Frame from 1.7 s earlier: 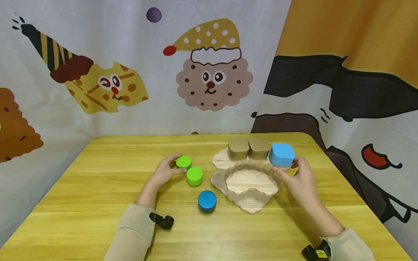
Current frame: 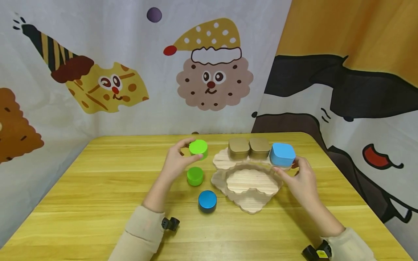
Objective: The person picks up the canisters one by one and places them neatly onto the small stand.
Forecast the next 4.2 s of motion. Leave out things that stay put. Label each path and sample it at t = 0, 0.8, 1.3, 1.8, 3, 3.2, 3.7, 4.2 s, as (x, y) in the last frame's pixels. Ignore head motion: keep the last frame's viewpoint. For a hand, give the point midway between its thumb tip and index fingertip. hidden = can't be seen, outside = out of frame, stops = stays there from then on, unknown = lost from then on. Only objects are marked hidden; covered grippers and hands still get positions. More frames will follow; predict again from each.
round green canister: (199, 149) (216, 149) (222, 153) stops
left hand: (200, 147) (218, 145) (225, 151) (224, 153) (200, 163) (199, 166) (197, 172) (197, 174)

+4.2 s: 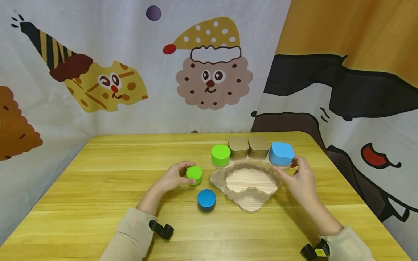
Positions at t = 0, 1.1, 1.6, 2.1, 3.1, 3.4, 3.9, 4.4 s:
round green canister: (194, 175) (191, 164) (191, 158) (200, 158) (246, 167) (255, 170) (263, 174) (265, 175)
left hand: (196, 173) (193, 162) (195, 156) (204, 156) (250, 165) (260, 167) (268, 172) (270, 174)

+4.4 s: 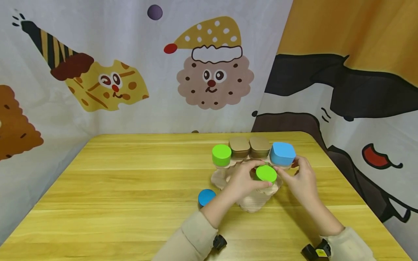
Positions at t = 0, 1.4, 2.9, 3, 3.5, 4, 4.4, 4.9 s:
left hand: (270, 174) (265, 178) (214, 191) (212, 192) (206, 196) (207, 199) (207, 199) (211, 194)

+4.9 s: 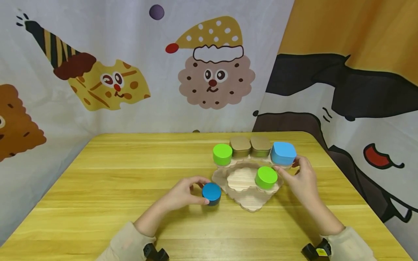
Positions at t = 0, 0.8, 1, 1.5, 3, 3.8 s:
round dark blue canister: (212, 194) (224, 188) (228, 184) (239, 183) (244, 179) (243, 178)
left hand: (211, 193) (224, 187) (228, 184) (240, 182) (244, 178) (243, 178)

